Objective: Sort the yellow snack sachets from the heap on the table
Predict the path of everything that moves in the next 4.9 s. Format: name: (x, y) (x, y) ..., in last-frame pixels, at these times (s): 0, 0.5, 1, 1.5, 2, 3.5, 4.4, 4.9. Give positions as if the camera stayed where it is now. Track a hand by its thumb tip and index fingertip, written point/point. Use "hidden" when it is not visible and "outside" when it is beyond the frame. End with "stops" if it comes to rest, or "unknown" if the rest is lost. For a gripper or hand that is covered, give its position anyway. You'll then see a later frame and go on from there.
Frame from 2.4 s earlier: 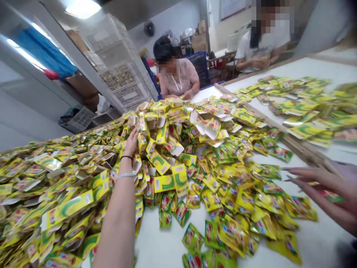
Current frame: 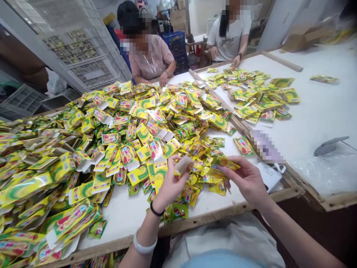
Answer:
small stack of snack sachets: (224, 164) (210, 207) hidden hidden hidden hidden hidden hidden
yellow snack carton: (181, 167) (201, 213) (211, 190) hidden hidden hidden hidden hidden
yellow snack carton: (161, 174) (161, 174) (161, 174) (161, 174) (161, 174) (191, 204) (226, 165) (270, 136)
left hand: (189, 171)/(186, 161) (219, 227)/(215, 195) (214, 217)/(200, 178) (186, 199)/(182, 189) (188, 186)/(191, 184) (208, 216)/(206, 198) (204, 209)/(199, 185) (185, 210)/(180, 204)
right hand: (222, 170)/(223, 162) (216, 213)/(206, 209) (234, 188)/(226, 190) (217, 142)/(222, 137) (197, 197)/(192, 188) (205, 198)/(196, 203) (243, 171)/(239, 167) (202, 195)/(207, 194)

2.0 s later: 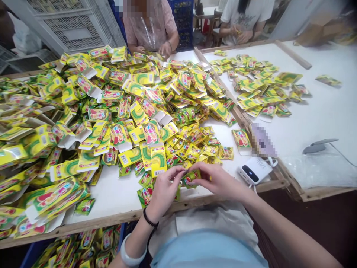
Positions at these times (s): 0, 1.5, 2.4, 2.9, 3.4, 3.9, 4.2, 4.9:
yellow snack carton: (158, 160) (187, 189) (236, 153) (291, 124) stops
small stack of snack sachets: hidden hidden hidden hidden (190, 177) (201, 169) (204, 167) (184, 183)
yellow snack carton: hidden (143, 177) (143, 177) (143, 177) (143, 177) (147, 174) (142, 178) (174, 193)
left hand: (184, 172)/(187, 171) (202, 202)/(201, 185) (199, 195)/(196, 172) (177, 194)/(173, 189) (185, 174)/(183, 179) (159, 180)/(157, 159) (143, 184)/(149, 170) (192, 201)/(189, 191)
right hand: (193, 184)/(189, 175) (204, 186)/(193, 190) (245, 162)/(241, 158) (195, 181)/(201, 181) (197, 175)/(202, 177) (200, 176)/(198, 170) (202, 174)/(202, 169) (188, 188)/(182, 184)

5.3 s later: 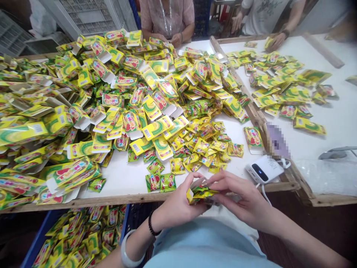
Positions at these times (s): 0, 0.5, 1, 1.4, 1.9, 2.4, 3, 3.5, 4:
yellow snack carton: (195, 196) (273, 119) hidden hidden hidden hidden hidden hidden hidden
small stack of snack sachets: hidden hidden (153, 163) (178, 166) (201, 156) (214, 155) (202, 161) hidden hidden
yellow snack carton: (176, 127) (176, 127) (176, 127) (176, 127) (176, 127) (160, 131) (184, 170) (203, 177) (234, 184)
left hand: (210, 208)/(208, 183) (169, 167)/(170, 161) (153, 165)/(153, 164) (170, 162)/(179, 162) (173, 149)/(171, 135) (158, 139)/(159, 127) (202, 184)/(200, 173) (209, 185)/(204, 170) (244, 181)/(239, 182)
right hand: (216, 199)/(206, 193) (269, 137)/(278, 121) (178, 167)/(180, 164) (184, 166)/(188, 164) (199, 164)/(197, 158) (212, 160)/(210, 158) (204, 165)/(194, 165) (219, 178)/(214, 180) (301, 162)/(307, 154)

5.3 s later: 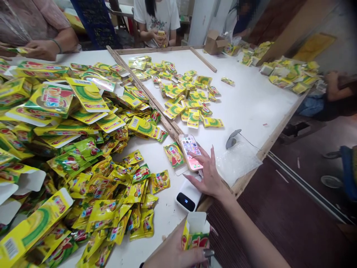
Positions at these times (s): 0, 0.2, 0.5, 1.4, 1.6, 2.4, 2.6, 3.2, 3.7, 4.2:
smartphone: (192, 153) (192, 153) (191, 153) (185, 151) stops
left hand: (208, 257)/(209, 233) (208, 257)/(208, 231) (210, 259)/(207, 232) (212, 258)/(210, 236) (210, 258)/(210, 235) (207, 259)/(209, 232) (207, 262)/(207, 232) (207, 248)/(214, 236) (207, 249)/(214, 236) (205, 260)/(206, 224)
right hand: (187, 177)/(193, 157) (190, 174)/(208, 150) (186, 168)/(211, 146) (177, 170)/(202, 148) (177, 169)/(202, 149) (179, 170)/(206, 149) (182, 169)/(210, 149) (183, 146)/(180, 127) (194, 147)/(195, 128) (201, 162)/(199, 145)

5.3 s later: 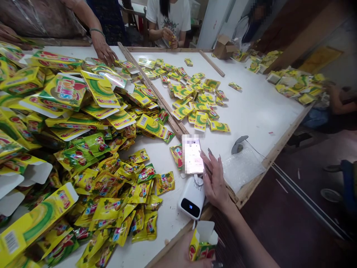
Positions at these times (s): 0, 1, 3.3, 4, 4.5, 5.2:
yellow snack carton: (203, 243) (203, 244) (203, 244) (197, 254) (225, 123) (225, 123)
left hand: outside/(216, 237) outside/(217, 237) outside/(216, 234) outside/(200, 267) outside outside
right hand: (205, 174)/(208, 156) (208, 173)/(209, 156) (209, 170)/(209, 155) (206, 237)/(208, 242) (160, 185)/(155, 171) (164, 194)/(162, 188)

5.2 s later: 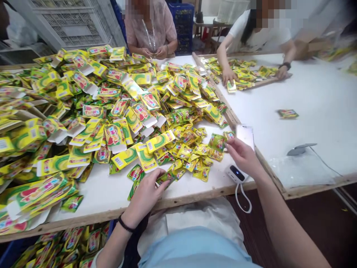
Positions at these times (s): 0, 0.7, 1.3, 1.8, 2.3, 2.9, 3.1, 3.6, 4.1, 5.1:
green and yellow snack sachets: (220, 141) (214, 172) (205, 167) (199, 159) (201, 156) (199, 157) (201, 156) stops
left hand: (167, 180)/(166, 175) (192, 179)/(193, 173) (195, 169)/(196, 163) (194, 161)/(187, 158) unknown
right hand: (225, 146)/(223, 145) (224, 167)/(222, 165) (218, 162)/(213, 162) (210, 158)/(208, 157) (205, 157)/(201, 154) (205, 156)/(201, 150) (205, 157)/(203, 151) (206, 160)/(203, 157) stops

